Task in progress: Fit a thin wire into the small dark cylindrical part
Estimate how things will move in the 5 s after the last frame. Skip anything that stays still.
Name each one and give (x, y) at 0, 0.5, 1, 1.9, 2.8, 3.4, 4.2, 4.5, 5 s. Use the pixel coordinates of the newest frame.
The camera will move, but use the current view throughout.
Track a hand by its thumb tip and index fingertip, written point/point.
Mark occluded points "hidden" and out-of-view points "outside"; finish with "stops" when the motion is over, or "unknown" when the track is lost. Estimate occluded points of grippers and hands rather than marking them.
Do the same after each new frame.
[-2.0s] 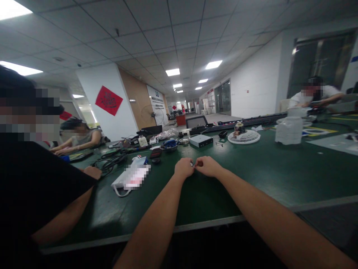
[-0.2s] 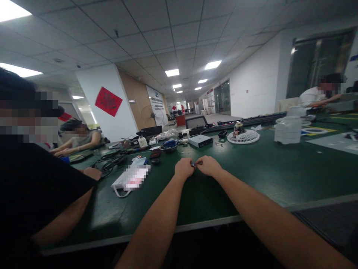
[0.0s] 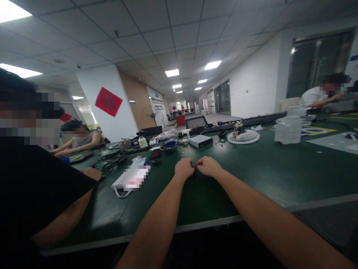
thin pale wire: (196, 165) (196, 165) (195, 164) (196, 165) (196, 166) (197, 166) (197, 157) stops
left hand: (194, 166)/(192, 167) (194, 166)/(193, 166) (194, 166)/(193, 166) (194, 166)/(193, 166) (193, 167)/(192, 167) (195, 167)/(193, 166) (195, 165)/(192, 165) (198, 167)/(198, 166) (199, 170)/(200, 168)

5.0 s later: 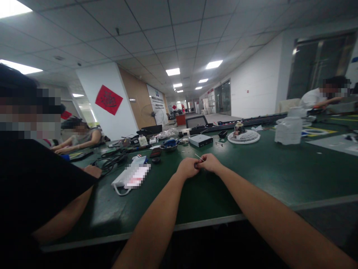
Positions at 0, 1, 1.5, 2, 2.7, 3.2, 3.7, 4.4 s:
thin pale wire: (199, 157) (196, 163) (196, 163) (196, 163) (196, 165) (195, 165) (196, 165) (198, 162)
left hand: (199, 169)/(200, 167) (194, 164)/(192, 163) (195, 165)/(193, 164) stops

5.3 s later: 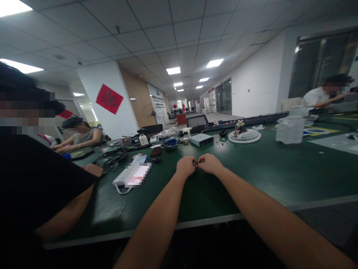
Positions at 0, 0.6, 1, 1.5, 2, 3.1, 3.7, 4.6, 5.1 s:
thin pale wire: (197, 163) (198, 163) (197, 161) (197, 161) (197, 162) (197, 163) (199, 159) (202, 156) (198, 157)
left hand: (196, 165)/(195, 164) (196, 165)/(194, 164) (195, 164)/(194, 163) (195, 164)/(194, 163) (195, 165)/(194, 164) (194, 164)/(192, 163) (190, 165)/(191, 160) (200, 165)/(203, 162) (194, 163)/(192, 162)

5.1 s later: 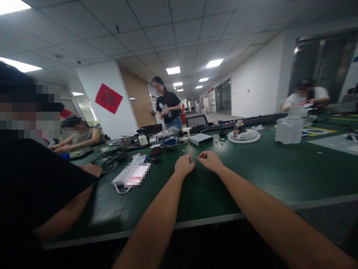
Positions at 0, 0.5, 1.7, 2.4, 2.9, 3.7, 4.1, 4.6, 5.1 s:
right hand: (199, 159)/(199, 159) (198, 165)/(197, 165) stops

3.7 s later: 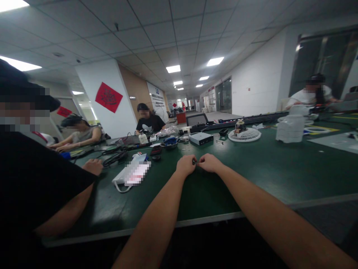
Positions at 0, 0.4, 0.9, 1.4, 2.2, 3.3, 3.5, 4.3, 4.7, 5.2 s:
thin pale wire: (198, 162) (198, 160) (198, 160) (199, 159) (198, 161) (199, 160) (199, 160) (201, 151) (197, 158) (199, 156)
right hand: (198, 165)/(199, 166) (199, 162)/(199, 164) (198, 163)/(198, 164) (199, 162)/(198, 164) (198, 165)/(199, 166) (199, 163)/(201, 165) (198, 164)/(200, 167) (202, 157)/(202, 158) (199, 162)/(198, 161) (201, 163)/(201, 162)

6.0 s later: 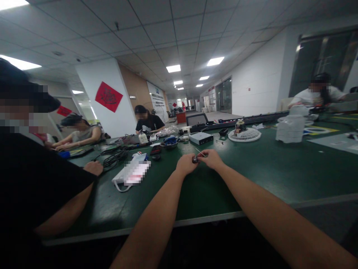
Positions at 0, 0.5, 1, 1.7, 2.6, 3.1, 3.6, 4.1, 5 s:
thin pale wire: (199, 152) (200, 154) (200, 156) (196, 158) stops
left hand: (199, 162)/(195, 162) (200, 162)/(197, 162) (198, 164)/(200, 161) (192, 160)/(193, 159) stops

